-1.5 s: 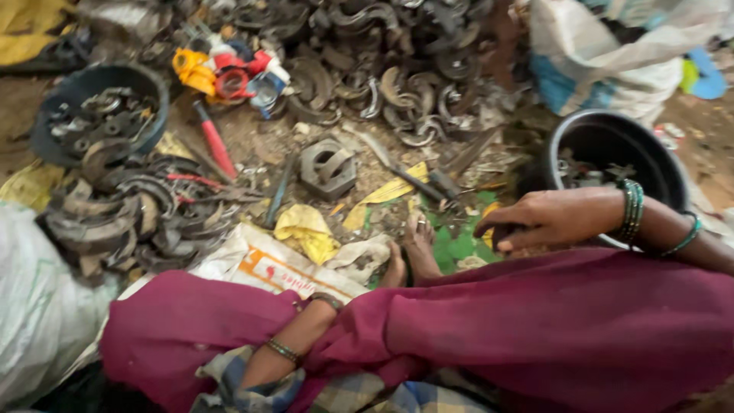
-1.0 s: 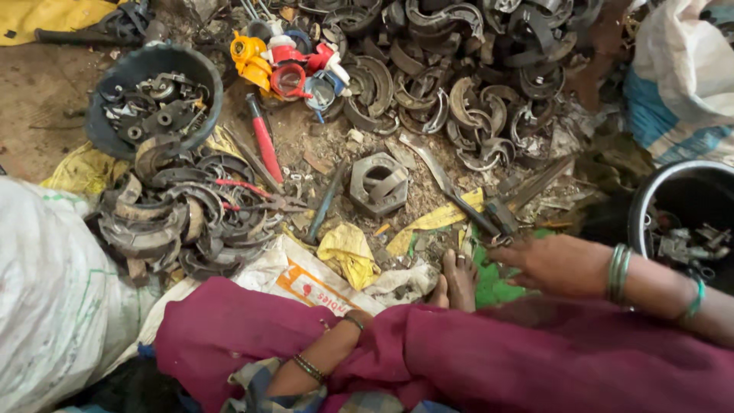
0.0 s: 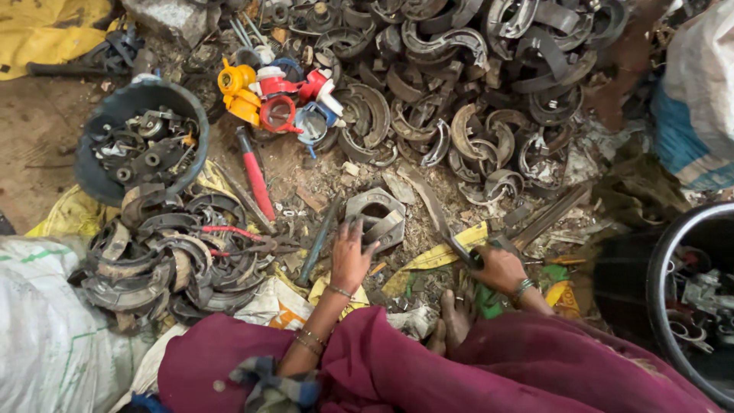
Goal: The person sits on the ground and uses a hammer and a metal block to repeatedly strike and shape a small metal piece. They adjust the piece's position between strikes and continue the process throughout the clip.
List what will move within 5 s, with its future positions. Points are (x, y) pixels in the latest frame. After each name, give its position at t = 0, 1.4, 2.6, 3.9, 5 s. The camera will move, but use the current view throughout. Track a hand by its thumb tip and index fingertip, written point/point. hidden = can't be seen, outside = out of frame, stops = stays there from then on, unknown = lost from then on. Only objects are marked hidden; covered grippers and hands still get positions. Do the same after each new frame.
long curved machete-like blade: (440, 223) (484, 238) (403, 218) (477, 230) (436, 211)
curved metal brake shoe: (384, 226) (382, 234) stops
left hand: (377, 244)/(359, 218) (374, 246)/(371, 227) (375, 254)/(373, 237) stops
right hand: (468, 271)/(475, 255) (444, 268)/(454, 259) (430, 264)/(440, 258) (444, 256)/(452, 251) (442, 260)/(454, 247)

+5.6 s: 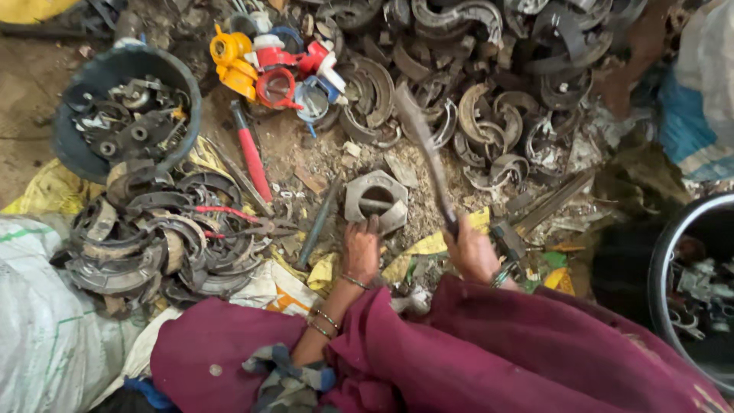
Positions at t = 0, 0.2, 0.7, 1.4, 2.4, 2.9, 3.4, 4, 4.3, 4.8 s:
long curved machete-like blade: (432, 161) (467, 195) (453, 204) (421, 171) (416, 191) (447, 169) (462, 155) (455, 163) (417, 203) (398, 214)
curved metal brake shoe: (391, 217) (391, 217) (393, 218) (392, 219) (392, 221) (391, 217) (391, 214) (392, 214) (392, 216) (375, 216)
right hand: (447, 236)/(458, 224) (447, 235)/(459, 221) (443, 238)/(453, 225) (442, 236)/(454, 225) (445, 254)/(454, 246) (457, 244)/(470, 237) (461, 239)/(475, 231) (461, 237)/(473, 230) (437, 258)/(447, 247) (433, 263)/(437, 245)

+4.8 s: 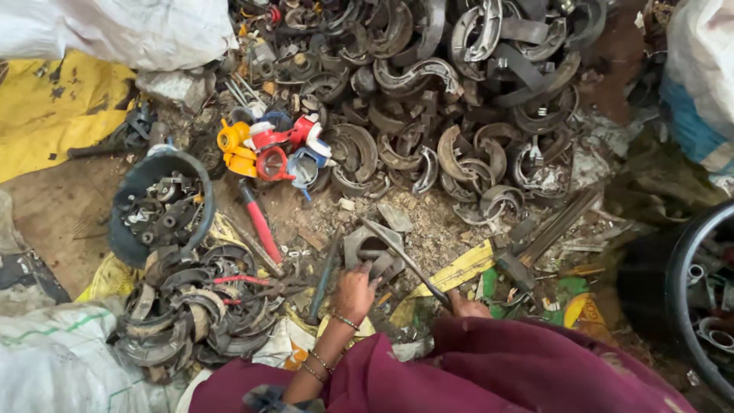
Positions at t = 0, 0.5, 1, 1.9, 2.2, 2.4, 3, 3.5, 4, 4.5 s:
long curved machete-like blade: (407, 262) (419, 253) (445, 221) (437, 211) (418, 253) (463, 189) (466, 244) (429, 244) (418, 253) (440, 242)
curved metal brake shoe: (380, 264) (396, 259) (406, 253) (400, 256) (398, 254) (398, 255) stops
left hand: (380, 280)/(369, 265) (394, 273)/(385, 257) (396, 270)/(392, 250) (383, 275)/(384, 252) (382, 272)/(383, 252) (384, 274)/(384, 254) (382, 275)/(381, 254) (382, 277)/(382, 255) stops
right hand: (443, 311)/(448, 292) (450, 309)/(455, 293) (458, 286)/(467, 282) (455, 281)/(468, 275) (445, 287)/(455, 283) (465, 271)/(477, 269) (455, 276)/(468, 271) (455, 284)/(466, 277) (447, 285)/(457, 279) (455, 279)/(464, 267)

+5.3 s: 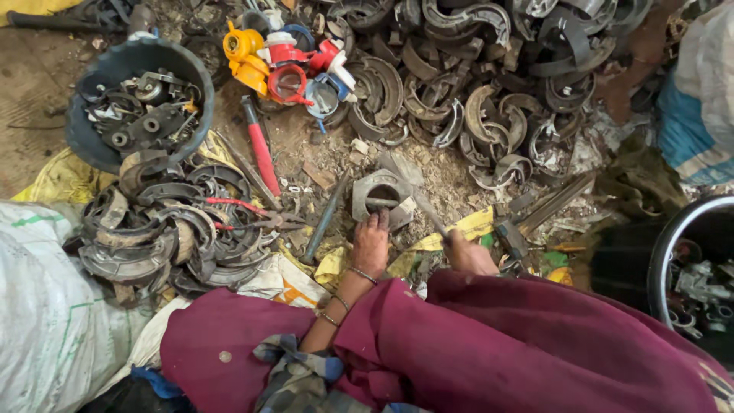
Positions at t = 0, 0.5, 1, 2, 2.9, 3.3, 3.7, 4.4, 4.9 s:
long curved machete-like blade: (420, 198) (420, 200) (425, 191) (438, 186) (443, 208) stops
curved metal brake shoe: (399, 212) (399, 214) (400, 219) (400, 217) (396, 205) (395, 200) (385, 177) (381, 162) (389, 164)
left hand: (383, 234)/(382, 209) (384, 232)/(385, 211) (385, 235)/(385, 212) (382, 235)/(383, 212) (405, 215)/(387, 193) (405, 200)/(396, 187) (376, 178)/(364, 168) (365, 165)/(360, 161) (380, 174)/(382, 170)

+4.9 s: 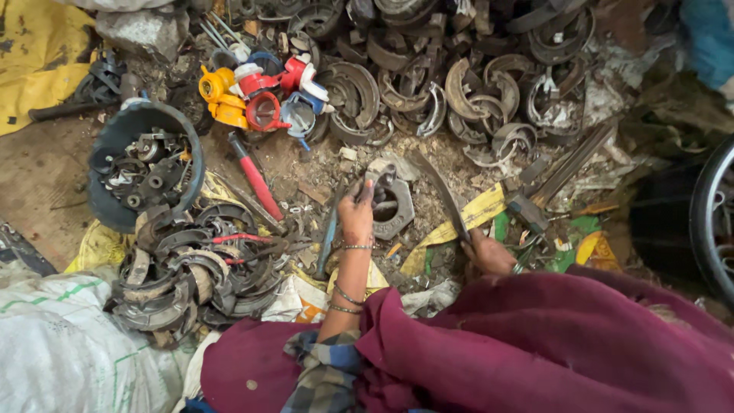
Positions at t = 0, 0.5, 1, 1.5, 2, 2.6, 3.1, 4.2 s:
long curved machete-like blade: (447, 197) (435, 174) (425, 175) (421, 180) (427, 187) (430, 191) (420, 186) (457, 191)
curved metal brake shoe: (377, 171) (381, 185) (385, 190) (388, 191) (384, 190) (405, 209) stops
left hand: (370, 183)/(372, 179) (380, 195)/(377, 187) (385, 200)/(377, 194) (386, 199)/(375, 193) (381, 199)/(374, 193) (400, 240)/(401, 229) (405, 240)/(405, 232) (404, 239)/(404, 234)
right hand: (463, 244)/(471, 236) (463, 230)/(466, 220) (457, 228)/(463, 220) (456, 225)/(463, 218) (455, 229)/(459, 221) (453, 249)/(460, 228) (444, 247)/(448, 227) (449, 229)/(461, 223)

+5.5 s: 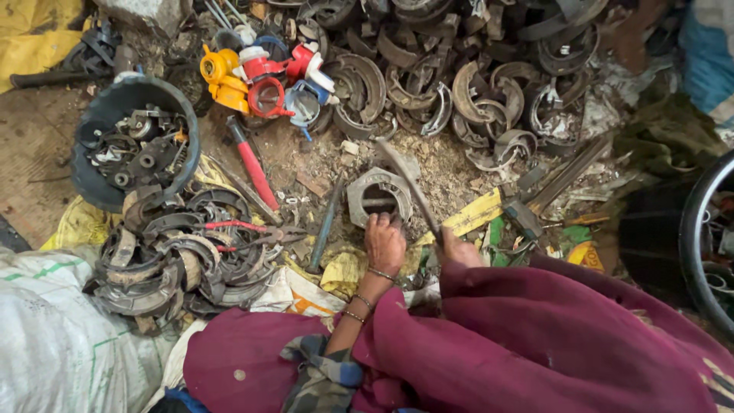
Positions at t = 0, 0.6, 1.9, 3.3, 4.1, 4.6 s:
long curved machete-like blade: (414, 189) (436, 172) (444, 162) (439, 173) (415, 186) (463, 186)
right hand: (438, 244)/(445, 235) (442, 232)/(455, 224) (452, 228)/(464, 223) (447, 232)/(458, 223) (444, 245)/(450, 235) (449, 229)/(461, 229)

